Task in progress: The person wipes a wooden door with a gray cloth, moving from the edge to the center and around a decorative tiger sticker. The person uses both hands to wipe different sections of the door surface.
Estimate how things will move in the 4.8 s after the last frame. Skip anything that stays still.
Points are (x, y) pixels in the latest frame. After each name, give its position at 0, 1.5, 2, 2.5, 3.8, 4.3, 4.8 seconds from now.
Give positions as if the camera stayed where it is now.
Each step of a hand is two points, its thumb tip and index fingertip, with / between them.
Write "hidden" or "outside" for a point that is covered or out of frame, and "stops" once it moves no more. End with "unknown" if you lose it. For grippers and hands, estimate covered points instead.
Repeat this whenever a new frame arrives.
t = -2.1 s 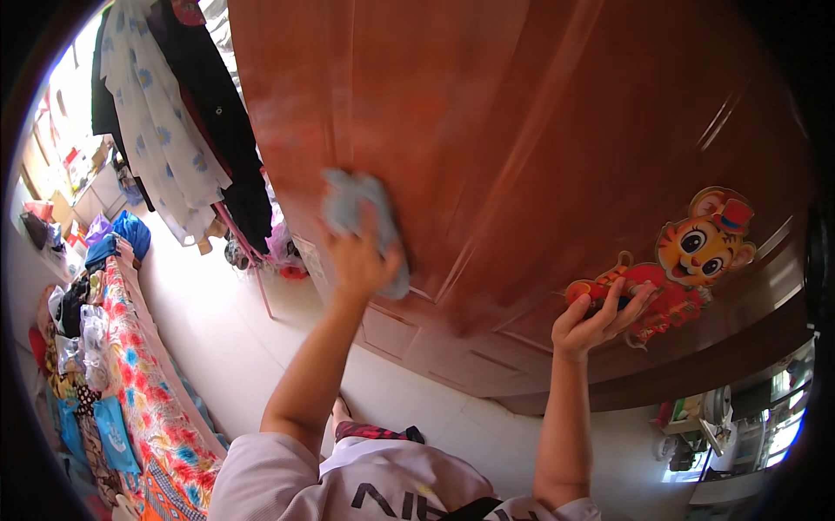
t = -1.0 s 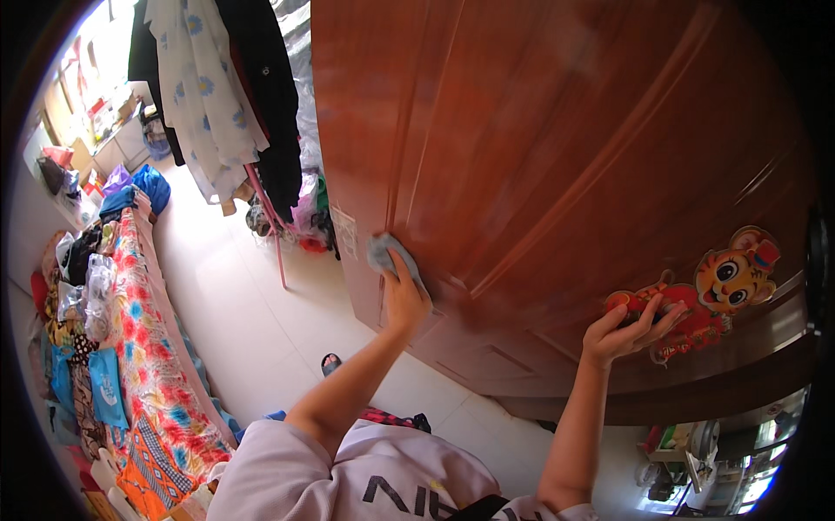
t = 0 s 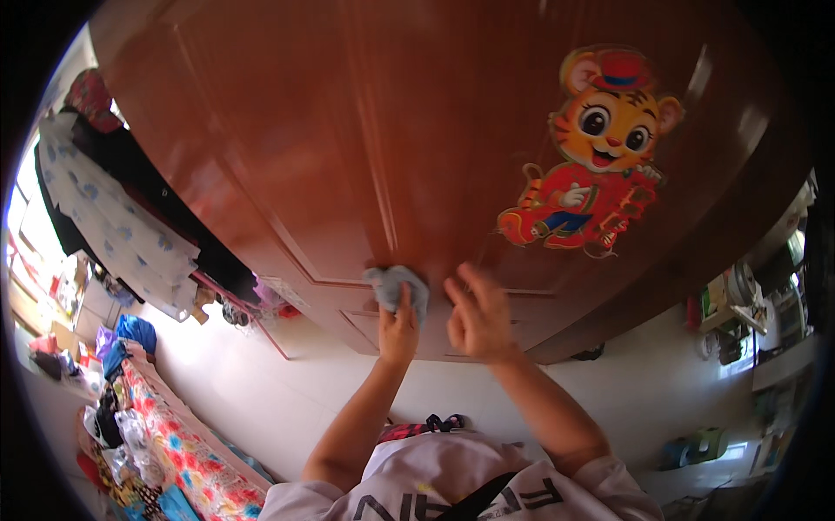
gray cloth: (398, 289) (494, 306) (477, 283) (556, 276) (748, 69) (629, 250) (676, 207)
left hand: (408, 307)/(400, 281) (428, 214)/(416, 169) (426, 211)/(416, 168) (421, 210)/(415, 170) (487, 234)/(475, 194) stops
right hand: (460, 308)/(457, 276) (496, 321)/(493, 302) (480, 299)/(470, 279) (550, 288)/(567, 272) (730, 79)/(737, 44) (619, 251)/(621, 237) (661, 219)/(675, 199)

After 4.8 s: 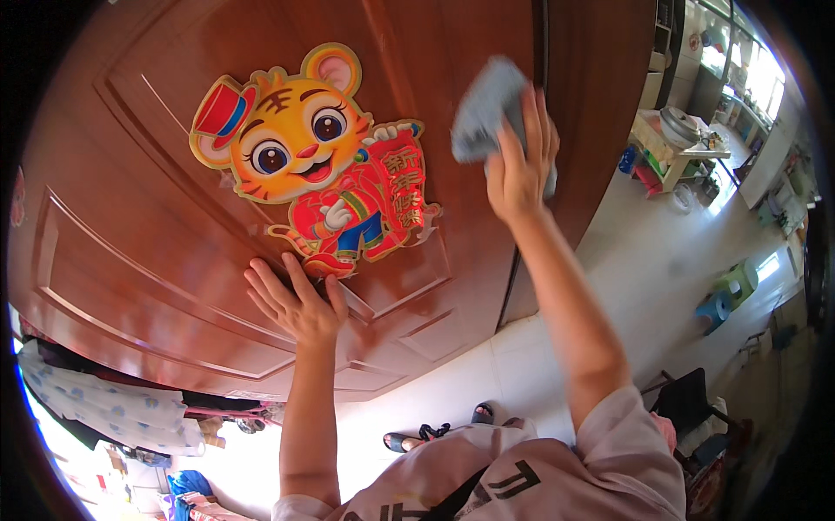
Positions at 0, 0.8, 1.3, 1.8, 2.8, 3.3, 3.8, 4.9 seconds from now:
gray cloth: (501, 120) (512, 250) (397, 311) (130, 261) (269, 358) (89, 267) (302, 361) (481, 270)
left hand: (329, 274)/(284, 252) (325, 293)/(280, 266) (275, 368)/(259, 345) (232, 385)/(209, 367) (238, 410)/(212, 394) (246, 406)/(222, 386) (246, 406)/(230, 383) (269, 393)/(264, 373)
right hand: (495, 144)/(491, 114) (514, 242)/(536, 234) (368, 326)/(401, 306) (132, 280)/(112, 241) (277, 379)/(253, 373) (106, 272)/(75, 256) (303, 375)/(289, 361) (468, 260)/(500, 241)

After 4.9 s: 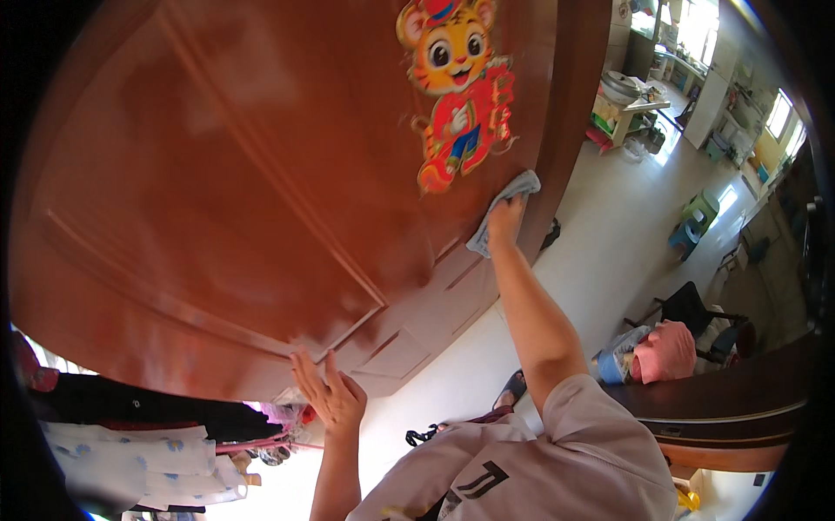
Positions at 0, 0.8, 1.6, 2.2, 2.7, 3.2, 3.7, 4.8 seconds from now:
gray cloth: (505, 208) outside (515, 208) (436, 262) (353, 334) (391, 334) (452, 271) outside
left hand: (333, 379)/(328, 353) (417, 292)/(395, 260) (425, 292)/(398, 257) (397, 368)/(377, 345) (379, 426)/(360, 413) (390, 427)/(368, 413) (438, 358)/(423, 336) (532, 193)/(533, 165)
right hand: (493, 200)/(514, 181) outside (506, 222)/(515, 201) (424, 293)/(425, 269) (354, 368)/(330, 364) (396, 353)/(380, 352) (462, 290)/(453, 278) outside

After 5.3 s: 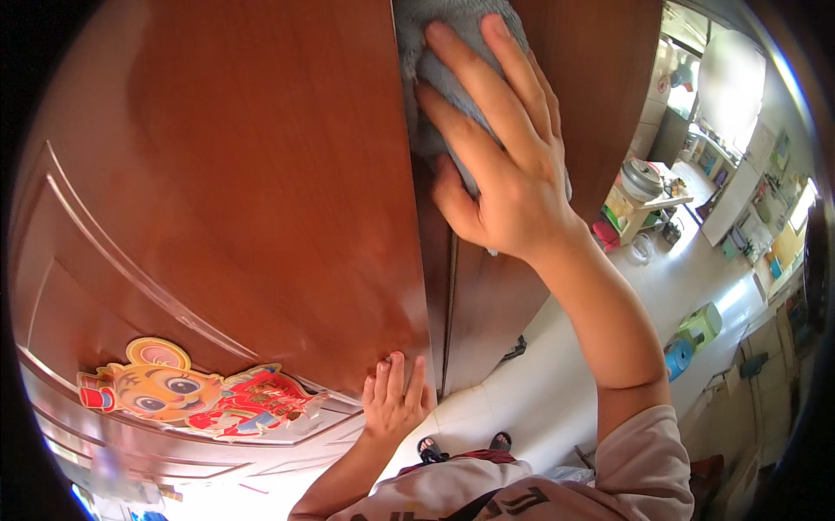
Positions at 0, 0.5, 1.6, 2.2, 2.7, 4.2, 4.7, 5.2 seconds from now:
gray cloth: (470, 91) (451, 248) (461, 354) (432, 200) outside (452, 319) (473, 312) (617, 43)
left hand: (417, 377)/(410, 354) (411, 372)/(387, 356) (400, 372)/(373, 347) (404, 378)/(374, 350) (442, 370)/(406, 348) (414, 353)/(380, 319) stops
right hand: (460, 153)/(427, 99) (449, 292)/(428, 272) (454, 371)/(435, 361) (454, 211)/(423, 183) (440, 12)/outside (468, 342)/(451, 329) (488, 327)/(470, 316) (645, 2)/outside

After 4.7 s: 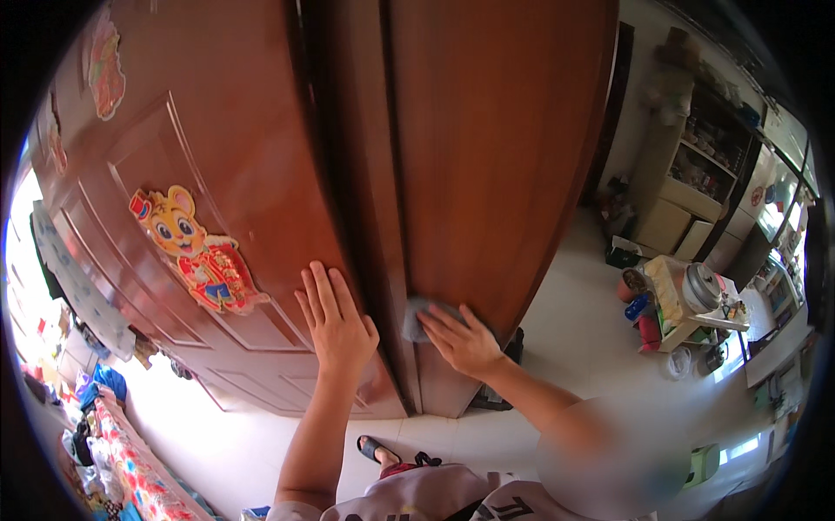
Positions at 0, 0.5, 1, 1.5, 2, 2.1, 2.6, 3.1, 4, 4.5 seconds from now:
gray cloth: (433, 320) (563, 64) (420, 187) (466, 358) (474, 112) (508, 58) (551, 115) (496, 323) (572, 150) (519, 298)
left hand: (353, 316)/(329, 269) (349, 318)/(328, 270) (352, 315)/(328, 270) (352, 314)/(328, 267) (347, 315)/(321, 269) (348, 313)/(323, 267) (346, 311)/(323, 268) (352, 311)/(323, 268) (414, 327)/(397, 285) (415, 328)/(398, 284)
right hand: (441, 341)/(428, 323) (601, 14)/outside (421, 240)/(408, 198) (457, 374)/(442, 356) (482, 149)/(445, 108) (511, 80)/(491, 23) (530, 145)/(552, 85) (475, 342)/(488, 323) (568, 107)/(631, 58) (488, 310)/(521, 291)

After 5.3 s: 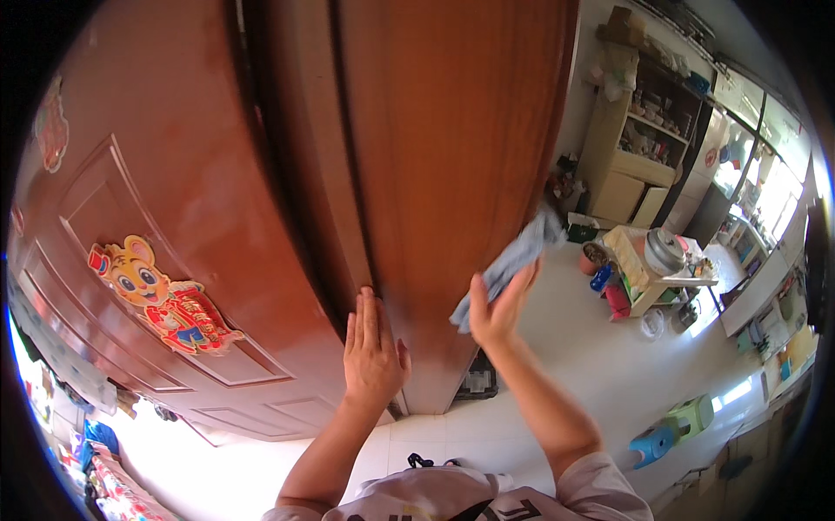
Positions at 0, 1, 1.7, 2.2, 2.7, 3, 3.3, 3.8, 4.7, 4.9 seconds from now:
gray cloth: (509, 266) (435, 316) (501, 75) (477, 244) (424, 317) (413, 325) (423, 301) (467, 309) (312, 283) (350, 355)
left hand: (393, 343)/(376, 301) (395, 392)/(391, 365) (402, 423)/(400, 401) (394, 445)/(392, 424) (404, 430)/(405, 409) (425, 391)/(423, 360) (443, 332)/(431, 294) (482, 328)/(509, 304) (338, 315)/(334, 275) (359, 369)/(375, 349)
right hand: (470, 279)/(528, 247) (418, 342)/(404, 321) (496, 91)/(469, 36) (461, 273)/(453, 247) (418, 350)/(399, 326) (406, 360)/(404, 328) (432, 345)/(438, 303) (528, 317)/(545, 292) (434, 309)/(442, 271) (436, 318)/(436, 281)

